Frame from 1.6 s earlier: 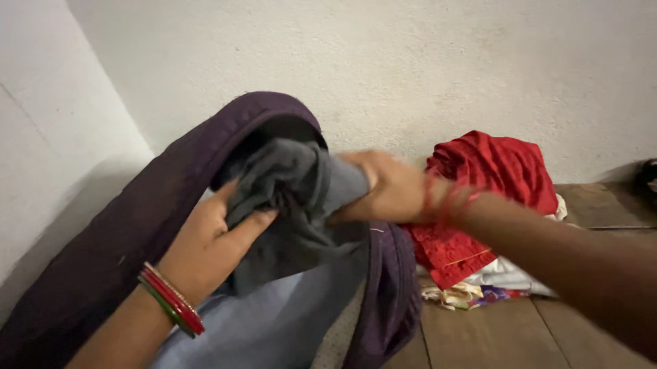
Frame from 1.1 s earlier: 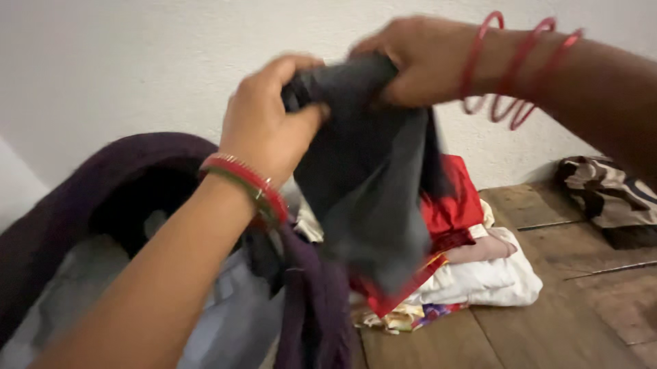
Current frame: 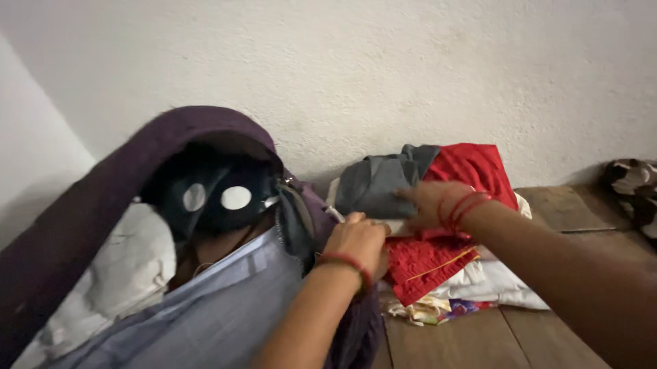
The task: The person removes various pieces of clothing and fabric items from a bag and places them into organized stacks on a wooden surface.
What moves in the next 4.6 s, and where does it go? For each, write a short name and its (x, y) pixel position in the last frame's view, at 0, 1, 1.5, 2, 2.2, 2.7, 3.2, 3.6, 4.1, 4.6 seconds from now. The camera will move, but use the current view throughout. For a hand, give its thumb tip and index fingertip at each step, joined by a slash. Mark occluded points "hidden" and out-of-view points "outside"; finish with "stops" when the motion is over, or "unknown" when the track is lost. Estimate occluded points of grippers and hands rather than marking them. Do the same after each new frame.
dark polka-dot garment: (214, 193) (214, 193) (207, 181) (242, 221) (279, 209) (433, 140) (576, 48) (542, 63) (467, 149) (475, 189)
left hand: (381, 254)/(384, 240) (190, 202)/(192, 178) (220, 219)/(196, 176) (237, 254)/(216, 202) (248, 243)/(229, 158) (421, 112)/(411, 74) (533, 55)/outside (529, 224)/(462, 182) (445, 198)/(423, 197) (419, 148)/(420, 140)
right hand: (405, 231)/(397, 194) (238, 222)/(206, 157) (241, 201)/(241, 195) (277, 212)/(245, 204) (297, 203)/(256, 187) (505, 59)/(485, 36) outside outside (552, 111)/(539, 75) (480, 188)/(476, 180)

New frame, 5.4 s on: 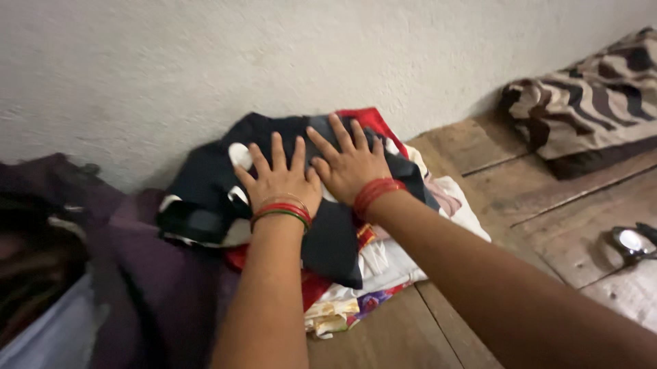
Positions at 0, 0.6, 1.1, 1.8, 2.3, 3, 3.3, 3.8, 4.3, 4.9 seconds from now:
left hand: (312, 171)/(298, 137) (197, 334)/(195, 312) outside outside unknown
right hand: (314, 165)/(311, 130) (289, 215)/(287, 167) outside outside unknown

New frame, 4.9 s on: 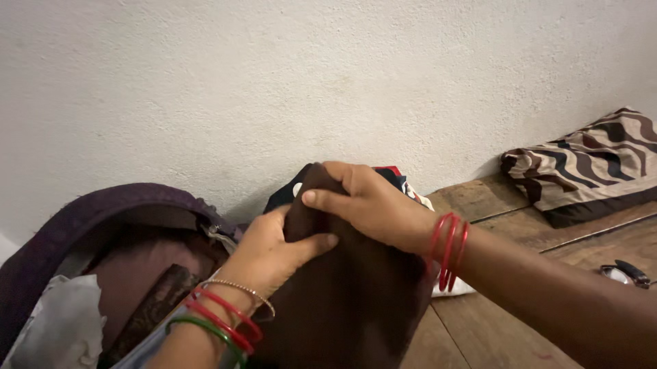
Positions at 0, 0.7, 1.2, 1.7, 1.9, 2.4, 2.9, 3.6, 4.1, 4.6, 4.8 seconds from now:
brown satin cloth: (344, 287) (375, 227) (336, 197) (334, 205) stops
left hand: (335, 240)/(308, 225) (325, 246)/(330, 204) (330, 247)/(327, 204) (336, 178)/(329, 171) (333, 186)/(321, 176) (334, 200)/(318, 187) (333, 213)/(319, 195) (328, 200)/(313, 187) (333, 231)/(318, 207) (169, 246)/(171, 247) (139, 329)/(138, 329)
right hand: (310, 197)/(305, 199) (398, 185)/(377, 183) (388, 214)/(364, 199) (342, 175)/(336, 163) (340, 182)/(339, 169) (340, 200)/(343, 178) (340, 207)/(341, 184) (337, 197)/(337, 176) (344, 226)/(346, 199) (239, 237)/(241, 205) (179, 355)/(185, 310)

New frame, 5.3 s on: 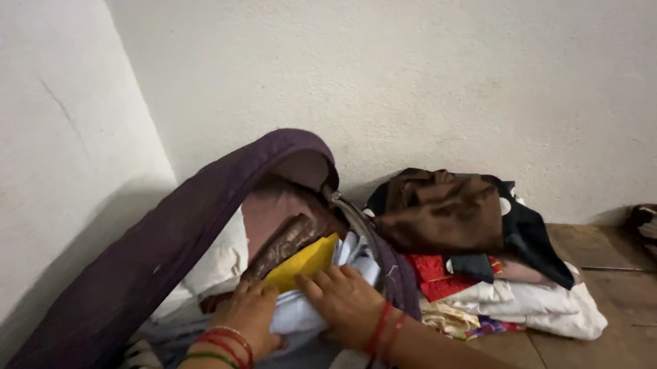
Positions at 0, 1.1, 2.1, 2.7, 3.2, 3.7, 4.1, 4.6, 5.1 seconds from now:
light blue folded fabric: (293, 313) (285, 335) (286, 318) (212, 262) (647, 279) (498, 217) (479, 226) stops
left hand: (277, 347)/(269, 299) outside/(232, 326) outside/(202, 354) (99, 255)/(123, 205) (502, 235)/(466, 202) (432, 238)/(441, 223) (425, 292)/(427, 250) (440, 295)/(433, 281) (260, 286)/(257, 279)
right hand: (323, 333)/(299, 274) (330, 308)/(317, 288) (354, 281)/(336, 277) (378, 190)/(363, 173) outside (545, 259)/(514, 234) (526, 308)/(505, 262) (501, 304)/(482, 273) (310, 282)/(297, 266)

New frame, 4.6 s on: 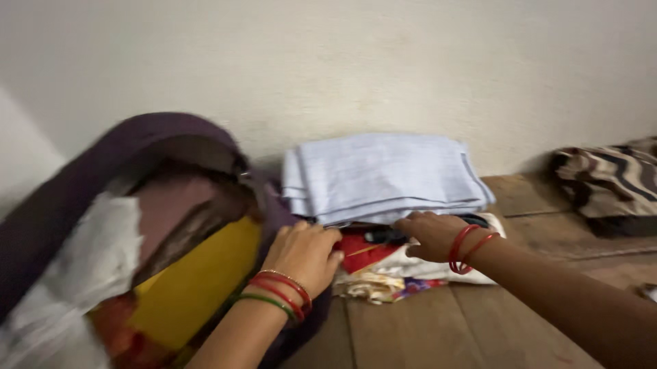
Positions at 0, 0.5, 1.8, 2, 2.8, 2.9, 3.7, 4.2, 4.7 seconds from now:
yellow folded cloth: (195, 285) (195, 285) (308, 66) (361, 124) (360, 163) stops
brown patterned cloth: (185, 234) (185, 234) (185, 234) (185, 234) (185, 234) (185, 234) (185, 234) (244, 282) (238, 315)
left hand: (337, 257)/(333, 244) (145, 275)/(146, 268) (271, 85)/(286, 62) (335, 159)/(342, 121) (339, 229)/(342, 220) (322, 226)/(326, 220) (87, 317)/(72, 261) (194, 281)/(200, 268) (221, 295)/(219, 283)
right hand: (412, 256)/(396, 228) (197, 264)/(183, 249) (321, 70)/(292, 40) (345, 162)/(351, 119) (365, 216)/(356, 180) (361, 215)/(346, 178) (178, 305)/(180, 281) (268, 283)/(254, 254) (280, 325)/(278, 319)

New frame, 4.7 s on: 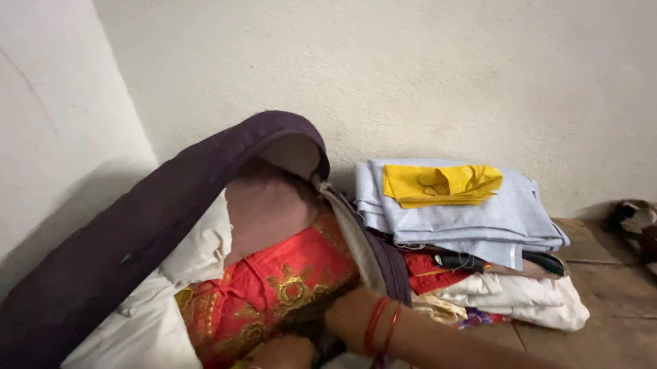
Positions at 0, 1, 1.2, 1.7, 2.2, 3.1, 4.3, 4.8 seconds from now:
brown patterned cloth: (313, 323) (461, 116) (447, 189) (443, 185) stops
white folded cloth: (200, 246) (200, 246) (200, 246) (200, 246) (200, 246) (187, 241) outside (456, 171)
left hand: (300, 299)/(294, 287) (409, 120)/(419, 110) (418, 249)/(414, 195) (414, 262)/(415, 226) (227, 265)/(217, 252) (172, 263)/(155, 247) (452, 44)/(463, 25) (461, 176)/(437, 164)
right hand: (350, 341)/(346, 334) (486, 117)/(481, 104) (457, 246)/(436, 195) (450, 252)/(441, 199) (374, 212)/(371, 190) (174, 227)/(163, 210) (539, 24)/(508, 6) (485, 166)/(482, 159)

